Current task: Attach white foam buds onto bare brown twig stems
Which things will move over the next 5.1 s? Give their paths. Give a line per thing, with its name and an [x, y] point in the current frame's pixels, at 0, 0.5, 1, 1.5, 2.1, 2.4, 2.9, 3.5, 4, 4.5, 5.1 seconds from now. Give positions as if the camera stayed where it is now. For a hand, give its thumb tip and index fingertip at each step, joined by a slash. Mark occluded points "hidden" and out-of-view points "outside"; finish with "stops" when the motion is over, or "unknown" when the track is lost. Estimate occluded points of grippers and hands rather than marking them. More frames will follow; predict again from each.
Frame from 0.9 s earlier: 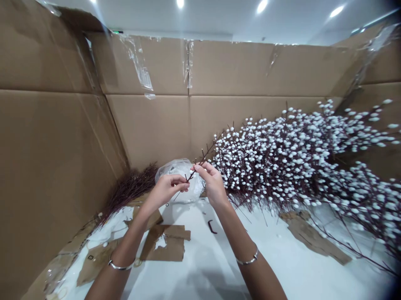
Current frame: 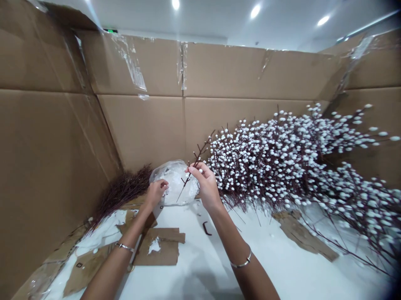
brown twig stem: [195, 167] [184, 171] [184, 171] [183, 172] [182, 175] [180, 176] [180, 178] [179, 178] [178, 177] [187, 173] [192, 173]
white foam bud: hidden [174, 171] [177, 172] [177, 172] [174, 175] [172, 176] [172, 179] [171, 179] [170, 179] [182, 166] hidden
left hand: [170, 185]/[170, 185] [173, 170]/[171, 169] [175, 172]/[173, 169] [176, 173]/[174, 171] [171, 168]/[170, 170] [172, 169]/[172, 171] [174, 170]/[174, 172] [174, 173]/[173, 174] [173, 173]/[172, 175] [181, 196]/[184, 201] [184, 191]/[183, 198]
right hand: [191, 167]/[191, 169] [181, 174]/[181, 177] [181, 175]/[183, 180] [181, 174]/[182, 178] [179, 176]/[178, 180] [177, 177]/[178, 181] [176, 178]/[181, 183] [176, 178]/[179, 183] [174, 178]/[177, 182] [186, 170]/[185, 173] [196, 164]/[191, 168]

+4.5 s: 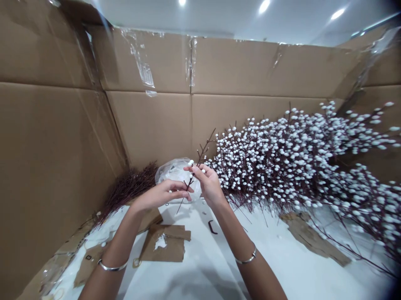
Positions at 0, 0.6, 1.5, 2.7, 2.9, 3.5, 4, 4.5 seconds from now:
brown twig stem: [195, 171] [200, 171] [193, 177] [190, 185] stops
left hand: [190, 194]/[192, 199] [192, 188]/[190, 196] [173, 180]/[174, 180] [182, 171]/[185, 168] [183, 172]/[185, 169] stops
right hand: [194, 167]/[193, 170] [204, 162]/[199, 166] [196, 167]/[190, 174] [189, 172]/[183, 179] stops

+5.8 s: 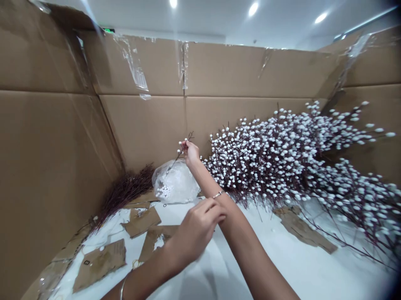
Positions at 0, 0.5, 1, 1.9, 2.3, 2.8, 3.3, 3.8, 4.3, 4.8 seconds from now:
brown twig stem: [180, 153] [179, 151] [177, 148] [183, 165] [185, 166] [195, 169] [196, 168] [195, 171] [181, 181] [182, 183]
left hand: [220, 212]/[229, 216] [199, 194]/[209, 186] [223, 232]/[232, 237] [181, 188]/[181, 192] [180, 185]/[180, 189] [190, 196]/[190, 203] [189, 189]/[185, 194] [179, 180]/[176, 173] [170, 169]/[165, 166] [171, 170]/[169, 168]
right hand: [185, 141]/[184, 143] [184, 138]/[182, 142] [180, 134]/[177, 139] [185, 164]/[176, 165] [186, 165]/[183, 162] [198, 160]/[194, 164] [209, 155]/[200, 155] [198, 159]/[196, 161] [177, 172]/[179, 176] [177, 172]/[182, 178]

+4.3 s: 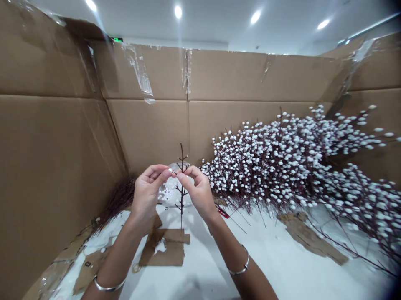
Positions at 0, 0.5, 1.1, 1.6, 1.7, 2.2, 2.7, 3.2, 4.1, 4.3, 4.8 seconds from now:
brown twig stem: [182, 183] [183, 185] [183, 186] [186, 182] [186, 182] [193, 175] [193, 174] [191, 176] [174, 181] [175, 183] [176, 185]
left hand: [172, 171]/[167, 169] [173, 173]/[170, 171] [174, 175]/[173, 174] [176, 173]/[174, 171] [175, 172]/[174, 171] [172, 195]/[171, 196] [175, 193]/[173, 194] [170, 197]/[172, 197] [165, 170]/[163, 165] [168, 172]/[165, 166] [167, 174]/[165, 169]
right hand: [179, 174]/[181, 178] [179, 174]/[183, 180] [178, 174]/[182, 180] [182, 169]/[179, 171] [184, 168]/[180, 170] [195, 162]/[188, 165] [193, 162]/[185, 165] [190, 163]/[184, 167] [172, 176]/[166, 182] [173, 177]/[167, 182] [174, 177]/[169, 187]

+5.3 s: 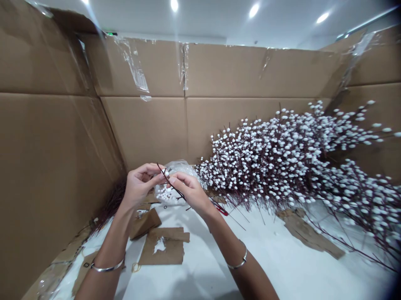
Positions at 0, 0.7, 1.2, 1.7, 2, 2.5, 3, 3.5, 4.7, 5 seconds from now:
brown twig stem: [174, 185] [174, 185] [174, 185] [172, 185] [174, 188] [174, 188] [174, 180] [177, 178] [181, 174] [178, 188]
white foam bud: [166, 172] [166, 172] [166, 171] [165, 171] [165, 173] [165, 173] [169, 169] [175, 167] [179, 164] [177, 167]
left hand: [165, 177]/[161, 173] [165, 175]/[161, 173] [166, 175]/[163, 170] [164, 175]/[162, 171] [164, 176]/[162, 172] [163, 177]/[162, 173] [164, 173]/[164, 169] [169, 175]/[167, 171] [172, 174]/[172, 168] [170, 172]/[170, 171]
right hand: [171, 177]/[167, 187] [171, 176]/[168, 186] [170, 177]/[168, 187] [170, 177]/[167, 187] [168, 180]/[167, 188] [168, 179]/[167, 188] [172, 174]/[168, 182] [176, 173]/[173, 181] [181, 168]/[176, 174] [182, 168]/[179, 169]

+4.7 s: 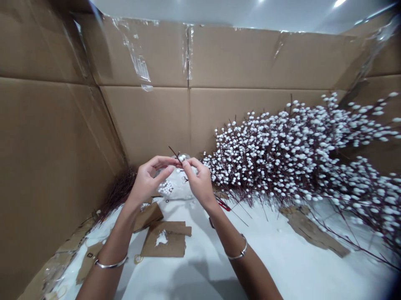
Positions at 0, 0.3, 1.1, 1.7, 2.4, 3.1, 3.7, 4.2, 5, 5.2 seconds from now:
brown twig stem: [184, 168] [180, 182] [195, 180] [196, 181] [189, 196] [189, 196] [186, 193] [185, 195] [194, 205] [195, 206]
white foam bud: hidden hidden hidden hidden [174, 162] [175, 163] [176, 163] [176, 161] [169, 170] [169, 170]
left hand: [174, 168]/[175, 162] [172, 165]/[172, 165] [168, 189]/[170, 188] [170, 187]/[172, 188] [174, 162]/[172, 159] [176, 165]/[174, 163] [176, 165]/[173, 162] [176, 163]/[173, 160] [177, 165]/[170, 167] [175, 164]/[170, 168]
right hand: [184, 162]/[179, 168] [185, 162]/[182, 163] [196, 156]/[194, 159] [195, 157]/[193, 159] [183, 165]/[181, 169] [182, 166]/[181, 170] [181, 165]/[180, 169] [181, 164]/[181, 168] [174, 173]/[175, 178] [174, 173]/[174, 177]

